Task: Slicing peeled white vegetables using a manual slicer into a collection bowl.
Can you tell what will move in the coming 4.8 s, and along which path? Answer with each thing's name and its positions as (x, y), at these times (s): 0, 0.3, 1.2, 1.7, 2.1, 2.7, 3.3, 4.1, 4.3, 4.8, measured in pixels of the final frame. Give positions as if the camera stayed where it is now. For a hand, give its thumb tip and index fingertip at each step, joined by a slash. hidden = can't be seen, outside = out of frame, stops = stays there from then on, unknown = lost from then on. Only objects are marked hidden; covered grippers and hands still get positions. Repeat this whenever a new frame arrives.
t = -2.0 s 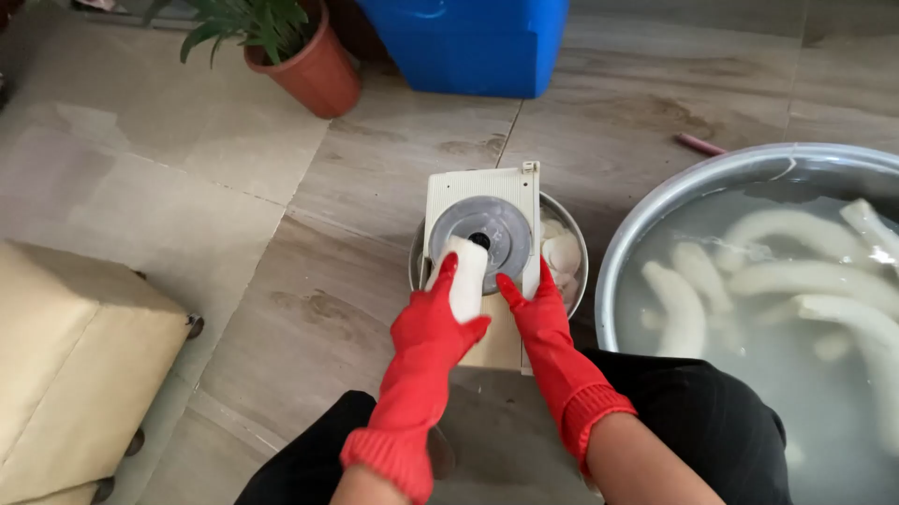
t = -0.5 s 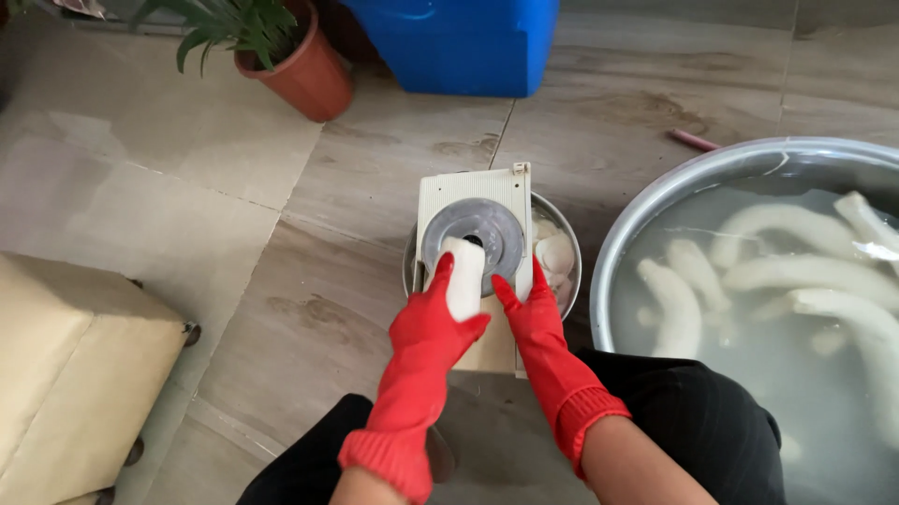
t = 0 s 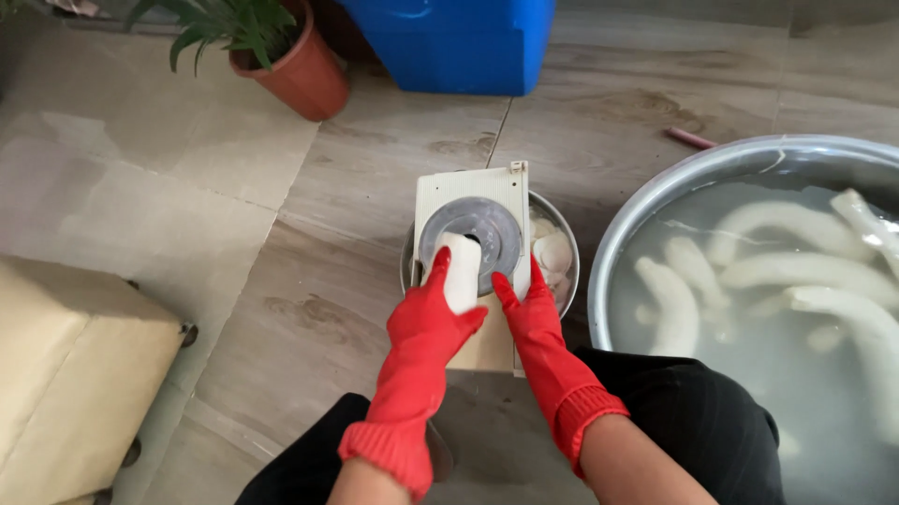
peeled white vegetable chunk: (458, 274) (460, 322) (461, 335) (458, 331) (459, 293) (444, 296) (452, 310) (432, 313) stops
left hand: (484, 311)/(443, 250) (486, 364)/(447, 299) (481, 381)/(446, 311) (481, 374)/(445, 305) (480, 330)/(442, 270) (440, 290)/(418, 263) (441, 338)/(420, 287) (475, 312)/(395, 291) (486, 330)/(410, 299) (494, 326)/(399, 295)
right hand: (488, 274)/(524, 253) (489, 271)/(523, 253) (497, 274)/(528, 249) (497, 276)/(527, 251) (492, 273)/(527, 254) (505, 272)/(536, 251) (498, 263)/(486, 251) (477, 302)/(461, 285) (474, 300)/(460, 284) (486, 279)/(529, 256)

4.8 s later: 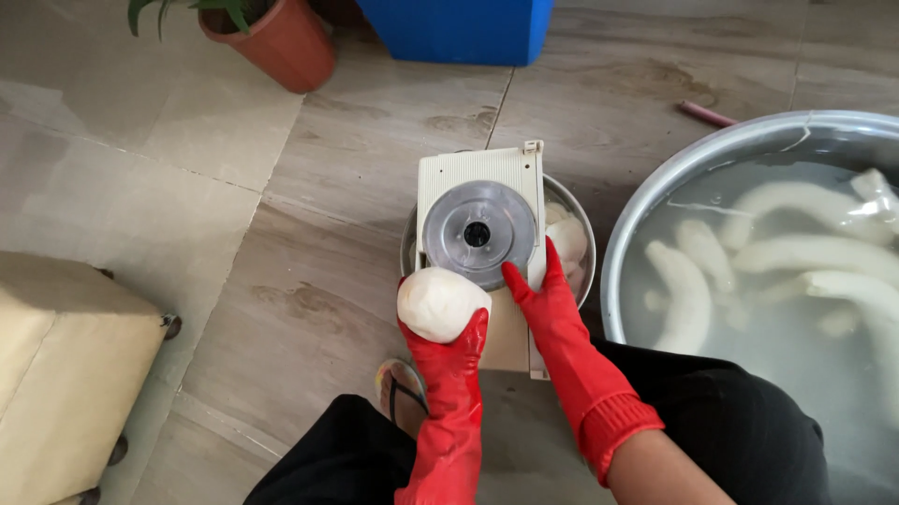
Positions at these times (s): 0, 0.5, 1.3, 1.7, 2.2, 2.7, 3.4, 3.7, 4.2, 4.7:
peeled white vegetable chunk: (442, 304) (450, 285) (451, 262) (446, 306) (447, 306) (444, 305) (444, 265) (441, 286) (442, 274) (440, 263)
left hand: (508, 317)/(406, 285) (497, 294)/(414, 269) (507, 271)/(420, 265) (502, 319)/(417, 298) (504, 323)/(425, 296) (489, 309)/(415, 299) (498, 271)/(414, 269) (490, 273)/(411, 268) (481, 297)/(406, 289) (475, 284)/(404, 269)

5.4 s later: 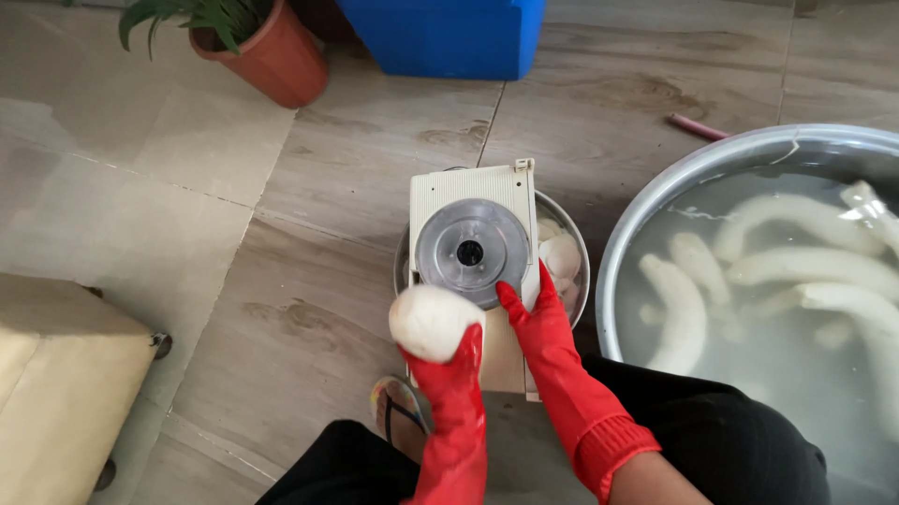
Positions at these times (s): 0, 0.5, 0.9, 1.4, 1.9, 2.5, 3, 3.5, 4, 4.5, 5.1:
peeled white vegetable chunk: (434, 323) (434, 329) (437, 291) (435, 272) (437, 260) (435, 293) (441, 273) (444, 266) (442, 252) (440, 290) (441, 336)
left hand: (491, 329)/(408, 321) (493, 331)/(406, 322) (484, 285)/(404, 277) (480, 282)/(404, 280) (485, 260)/(408, 259) (480, 298)/(402, 304) (488, 284)/(407, 283) (488, 268)/(406, 274) (488, 239)/(412, 249) (452, 300)/(437, 263) (432, 375)/(395, 325)
right hand: (491, 279)/(533, 259) (490, 281)/(533, 260) (492, 277)/(536, 256) (493, 280)/(538, 258) (494, 279)/(537, 258) (493, 281)/(536, 258) (494, 280)/(537, 257) (497, 282)/(537, 258) (497, 282)/(538, 259) (510, 271)/(484, 266) (476, 345)/(475, 268)

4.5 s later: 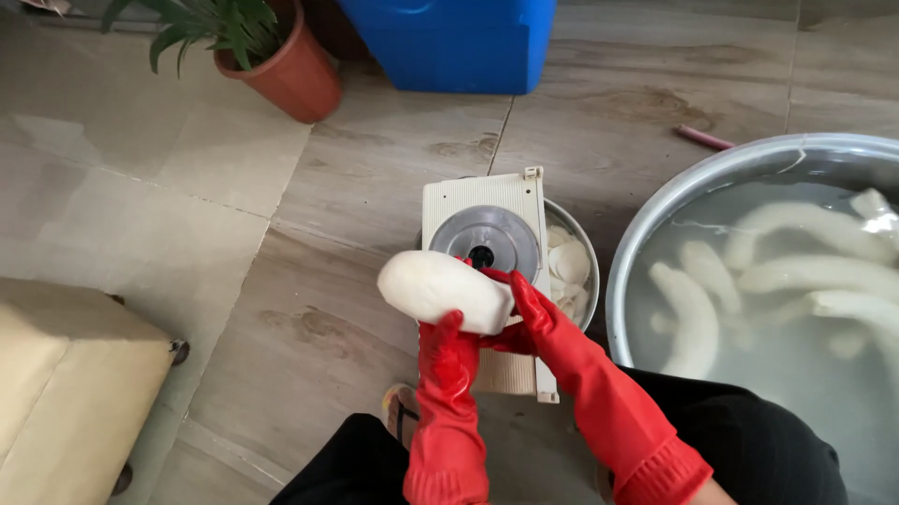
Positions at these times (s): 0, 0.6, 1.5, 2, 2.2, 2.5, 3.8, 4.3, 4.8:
peeled white vegetable chunk: (445, 292) (446, 336) (454, 370) (463, 370) (467, 367) (469, 371) (466, 362) (473, 357) (472, 356)
left hand: (457, 302)/(442, 267) (437, 374)/(401, 327) (473, 413)/(431, 351) (483, 418)/(465, 345) (489, 417)/(467, 350) (487, 421)/(467, 352) (485, 407)/(463, 338) (496, 404)/(467, 334) (493, 399)/(462, 332)
right hand: (513, 272)/(488, 269) (479, 344)/(480, 271) (500, 320)/(487, 303) (511, 307)/(506, 287) (511, 292)/(552, 262) stops

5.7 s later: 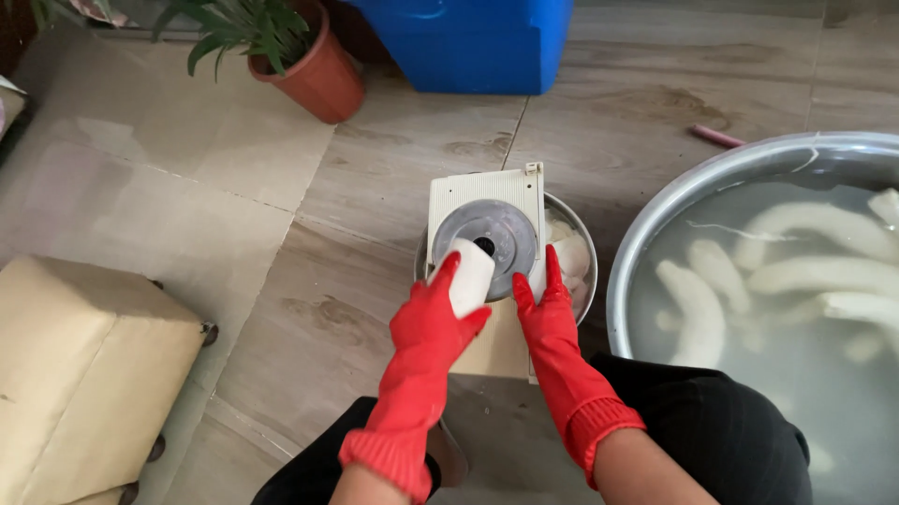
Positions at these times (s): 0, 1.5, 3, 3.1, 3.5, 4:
peeled white vegetable chunk: (465, 278) (473, 280) (448, 314) (448, 316) (445, 321) (447, 312)
left hand: (485, 310)/(455, 257) (494, 312)/(460, 259) (490, 323)/(418, 289) (489, 324)/(419, 290) (486, 324)/(405, 296) (490, 317)/(414, 287)
right hand: (516, 279)/(550, 251) (511, 277)/(544, 246) (485, 285)/(488, 285) (494, 276)/(499, 272) (505, 280)/(547, 256) (500, 275)/(535, 256)

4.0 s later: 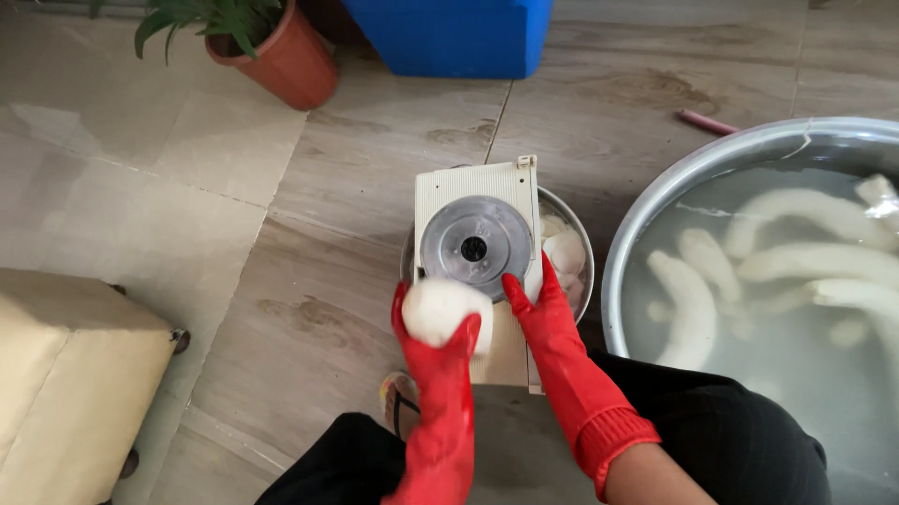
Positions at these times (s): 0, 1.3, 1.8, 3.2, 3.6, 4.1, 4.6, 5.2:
peeled white vegetable chunk: (447, 314) (439, 287) (443, 308) (445, 275) (444, 259) (445, 273) (443, 288) (448, 284)
left hand: (492, 319)/(410, 289) (473, 283)/(392, 266) (472, 306)/(398, 284) (477, 271)/(404, 253) (469, 252)/(396, 242) (477, 265)/(398, 255) (471, 280)/(391, 267) (435, 262)/(411, 254)
right hand: (502, 274)/(536, 252) (499, 273)/(535, 250) (507, 283)/(540, 251) (505, 278)/(539, 251) (503, 280)/(540, 253) (505, 279)/(540, 252) (503, 280)/(537, 254) (526, 269)/(525, 247)

